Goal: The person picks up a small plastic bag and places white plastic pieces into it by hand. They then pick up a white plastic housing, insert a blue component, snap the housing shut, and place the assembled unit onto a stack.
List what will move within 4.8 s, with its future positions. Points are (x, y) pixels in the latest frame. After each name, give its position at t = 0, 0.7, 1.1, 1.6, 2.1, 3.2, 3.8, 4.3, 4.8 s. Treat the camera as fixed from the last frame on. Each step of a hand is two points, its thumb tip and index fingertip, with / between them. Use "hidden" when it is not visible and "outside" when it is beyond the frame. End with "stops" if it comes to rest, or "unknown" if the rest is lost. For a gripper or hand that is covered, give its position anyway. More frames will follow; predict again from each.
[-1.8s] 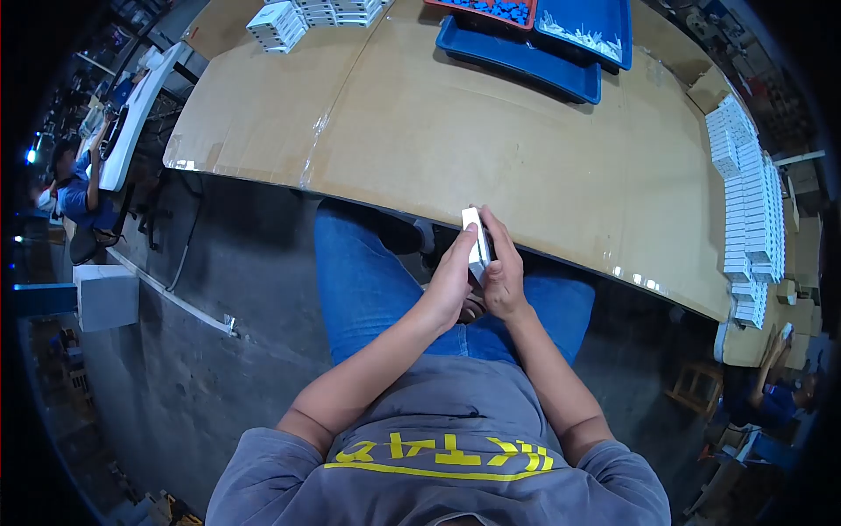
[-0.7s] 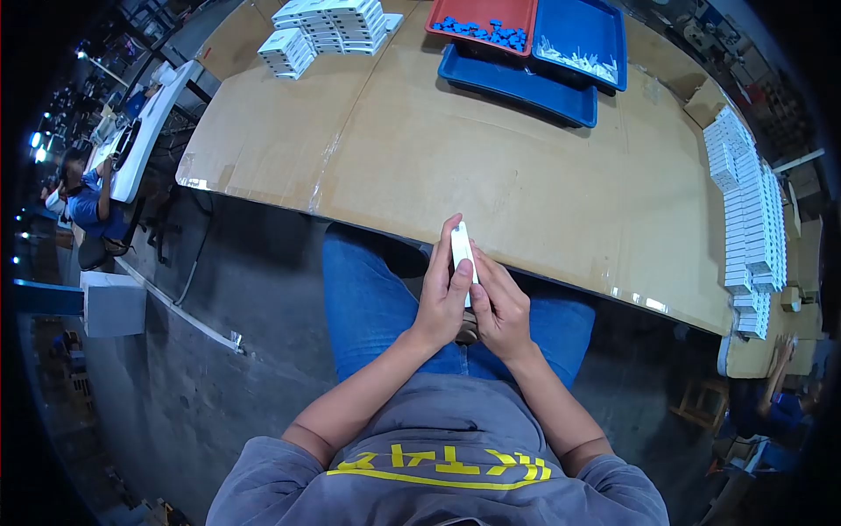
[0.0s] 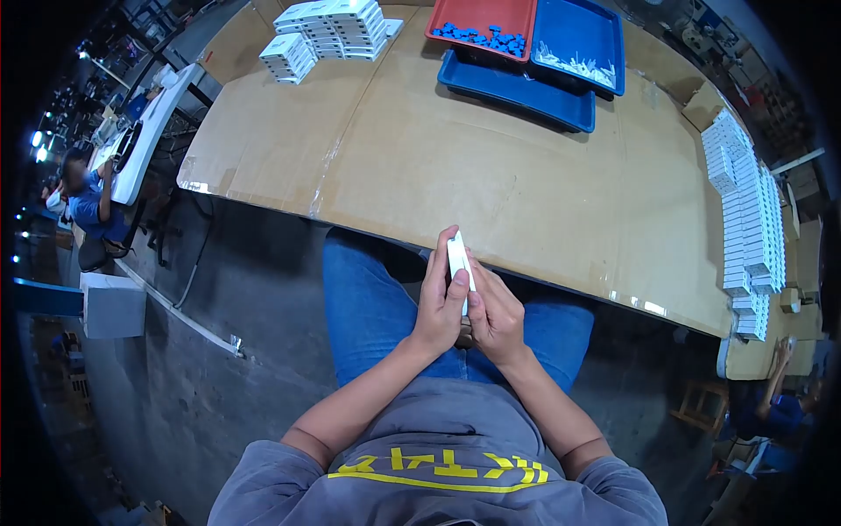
white plastic housing base: (457, 259) (464, 264) (459, 266) (455, 276) (461, 255) (498, 277) (444, 272) (451, 271) (459, 265)
flat white plastic housing cover: (468, 262) (475, 260) (468, 265) (468, 272) (475, 255) (511, 275) (460, 275) (464, 276) (472, 272)
left hand: (463, 270)/(453, 232) (479, 293)/(456, 227) (474, 289)/(452, 229) (445, 297)/(455, 241) (470, 296)/(455, 219) (477, 278)/(498, 267) (444, 269)/(461, 261) (452, 270)/(472, 276) (460, 264)/(479, 281)
right hand: (468, 292)/(471, 259) (487, 264)/(474, 249) (459, 283)/(466, 247) (461, 291)/(464, 257) (485, 271)/(472, 248) (518, 301)/(509, 253) (469, 316)/(469, 280) (469, 311)/(473, 280) (476, 304)/(482, 274)

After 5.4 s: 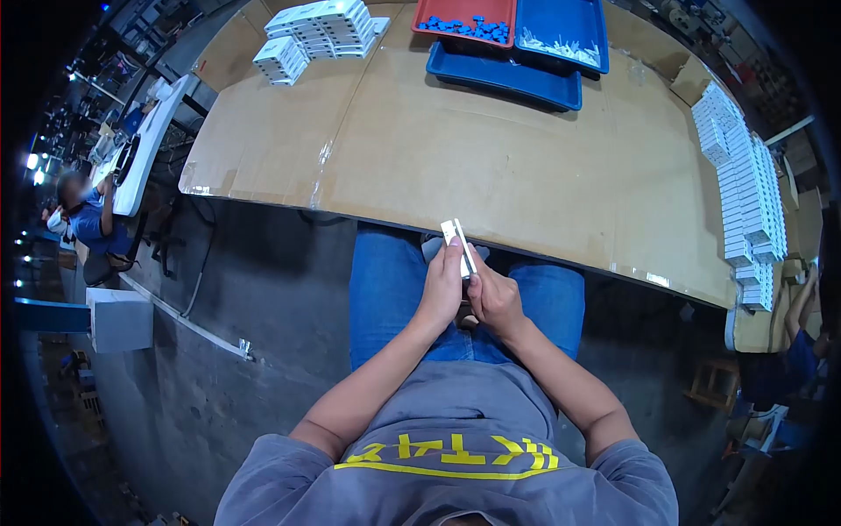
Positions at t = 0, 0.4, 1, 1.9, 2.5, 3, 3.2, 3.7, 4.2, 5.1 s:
white plastic housing base: (452, 241) (457, 242) (456, 225) (458, 232) (461, 238) (456, 255) (459, 256) (455, 257) (469, 244) (467, 265)
flat white plastic housing cover: (467, 247) (469, 241) (467, 228) (468, 235) (471, 235) (465, 248) (470, 248) (465, 251) (483, 243) (481, 266)
left hand: (452, 237)/(471, 253) (463, 248)/(437, 203) (445, 222)/(452, 193) (447, 251)/(457, 199) (480, 266)/(440, 192) (484, 300)/(448, 214) (486, 307)/(453, 217) (451, 280)/(451, 220) (489, 282)/(449, 200) (452, 241)/(488, 245)
right hand: (471, 275)/(473, 247) (486, 244)/(481, 227) (457, 260)/(471, 219) (464, 273)/(470, 230) (471, 243)/(461, 227) (457, 259)/(462, 224) (460, 259)/(466, 221) (462, 262)/(459, 228) (491, 239)/(468, 227) (463, 304)/(469, 241)

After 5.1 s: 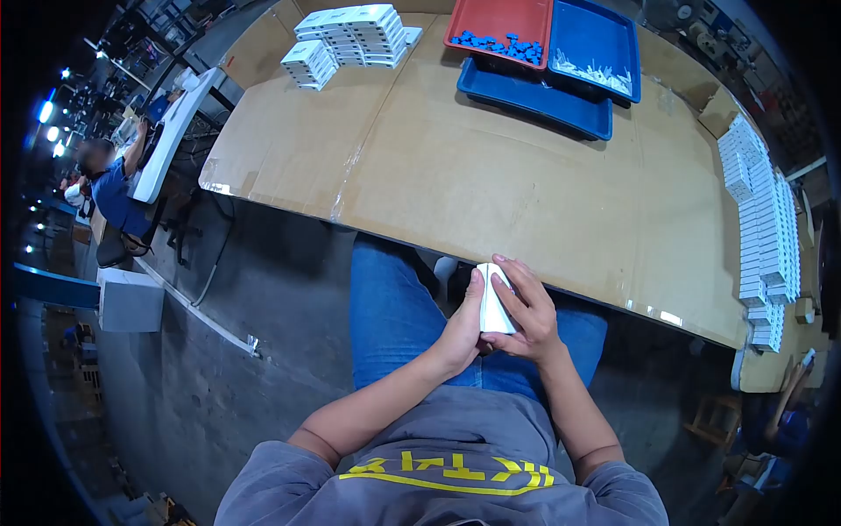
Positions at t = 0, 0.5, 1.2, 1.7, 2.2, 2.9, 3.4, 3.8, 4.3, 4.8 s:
white plastic housing base: (485, 299) (507, 276) (462, 256) (466, 256) (466, 258) (490, 272) (476, 255) (474, 266) (485, 276) (475, 282)
flat white plastic housing cover: (498, 301) (519, 275) (475, 258) (479, 260) (480, 262) (507, 268) (485, 258) (488, 266) (498, 275) (486, 278)
left hand: (472, 273)/(507, 278) (501, 296)/(494, 248) (466, 256)/(471, 246) (467, 256)/(486, 259) (466, 255)/(485, 265) (496, 316)/(491, 233) (472, 258)/(471, 223) (472, 271)/(478, 230) (496, 310)/(478, 229) (472, 307)/(473, 246)
right hand: (477, 338)/(489, 277) (540, 288)/(514, 251) (483, 293)/(486, 264) (483, 292)/(486, 263) (486, 291)/(487, 264) (509, 275)/(503, 263) (480, 291)/(492, 257) (484, 297)/(493, 262) (506, 275)/(490, 259) (478, 291)/(485, 257)

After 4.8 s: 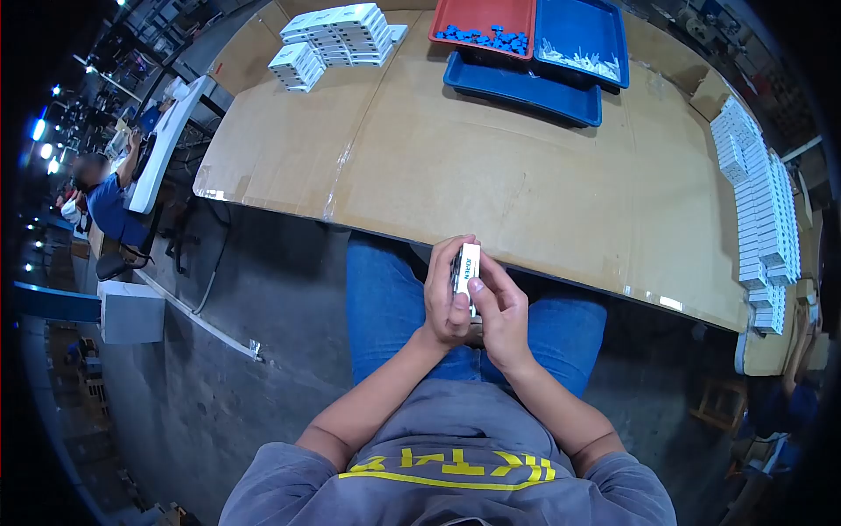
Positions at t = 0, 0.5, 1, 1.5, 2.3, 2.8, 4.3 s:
white plastic housing base: (467, 272) (464, 268) (472, 278) (478, 280) (451, 251) (459, 255) (465, 251)
flat white plastic housing cover: (478, 268) (478, 267) (489, 281) (495, 284) (463, 253) (469, 258) (478, 258)
left hand: (464, 297)/(463, 237) (460, 288)/(463, 232) (458, 247)/(498, 248) (466, 255)/(503, 258) (460, 251)/(465, 242) (464, 254)/(471, 249) (454, 257)/(461, 216)
right hand: (471, 281)/(477, 247) (476, 276)/(476, 247) (469, 321)/(483, 252) (477, 320)/(497, 251) (474, 288)/(474, 254) (478, 289)/(478, 261) (471, 285)/(481, 246)

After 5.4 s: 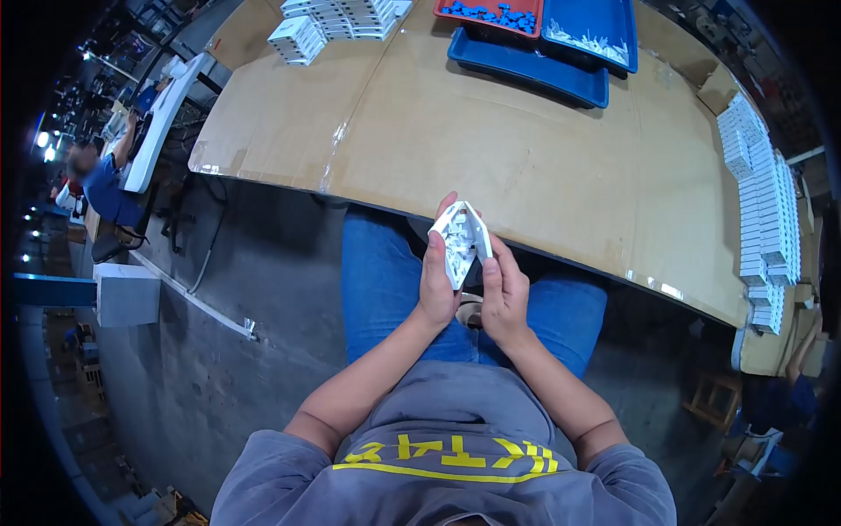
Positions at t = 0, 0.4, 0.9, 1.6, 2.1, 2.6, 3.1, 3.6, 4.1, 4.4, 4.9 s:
white plastic housing base: (455, 245) (468, 223) (468, 146) (491, 136) stops
flat white plastic housing cover: (481, 237) (514, 219) (551, 184) (544, 166) stops
small clear plastic bag: hidden hidden hidden hidden hidden hidden (574, 78) (570, 71) (541, 125) (527, 126) (528, 124)
left hand: (424, 229)/(456, 197) (455, 199)/(467, 181) (461, 195)/(461, 167) (487, 158)/(478, 141) (482, 161)/(475, 144) (483, 157)/(478, 134) (483, 153)/(476, 125) (480, 146)/(473, 120) (530, 100)/(546, 113) (514, 105)/(530, 116) (525, 93)/(530, 104)
right hand: (487, 259)/(484, 230) (533, 221)/(535, 198) (555, 207)/(558, 197) (532, 180)/(536, 163) (561, 66)/(571, 63) (553, 62)/(567, 64) (585, 69)/(589, 70) (577, 73)/(580, 74) (555, 137)/(551, 141) (538, 139)/(533, 136) (543, 136)/(539, 132)

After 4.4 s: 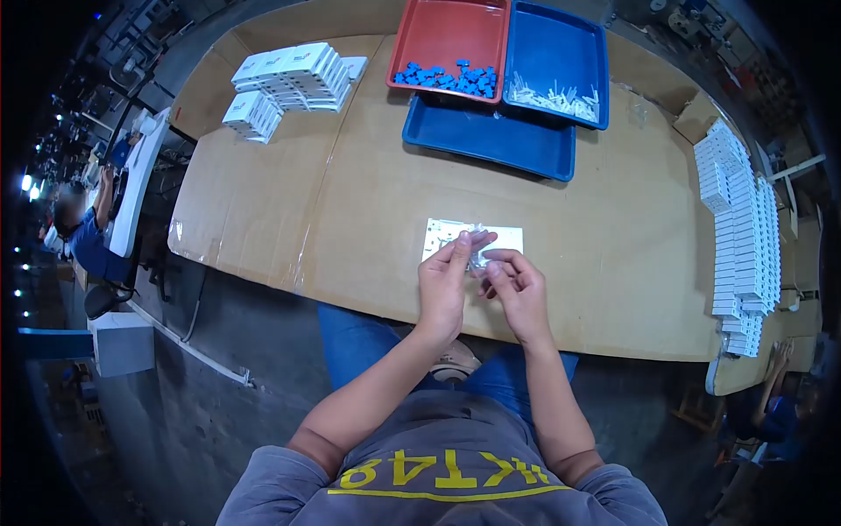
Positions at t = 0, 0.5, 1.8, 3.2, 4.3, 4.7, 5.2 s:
small clear plastic bag: (477, 251) (478, 249) (486, 257) (481, 257) (472, 283) stops
left hand: (463, 235)/(482, 233) (473, 221)/(482, 224) (492, 223)/(511, 242) (473, 227)/(505, 246) (470, 261)/(496, 275) stops
right hand: (488, 266)/(484, 258) (494, 258)/(491, 249) (500, 254)/(492, 250) (536, 135)/(532, 139) (519, 96)/(525, 92) (518, 93)/(527, 86) (527, 79)/(527, 77)

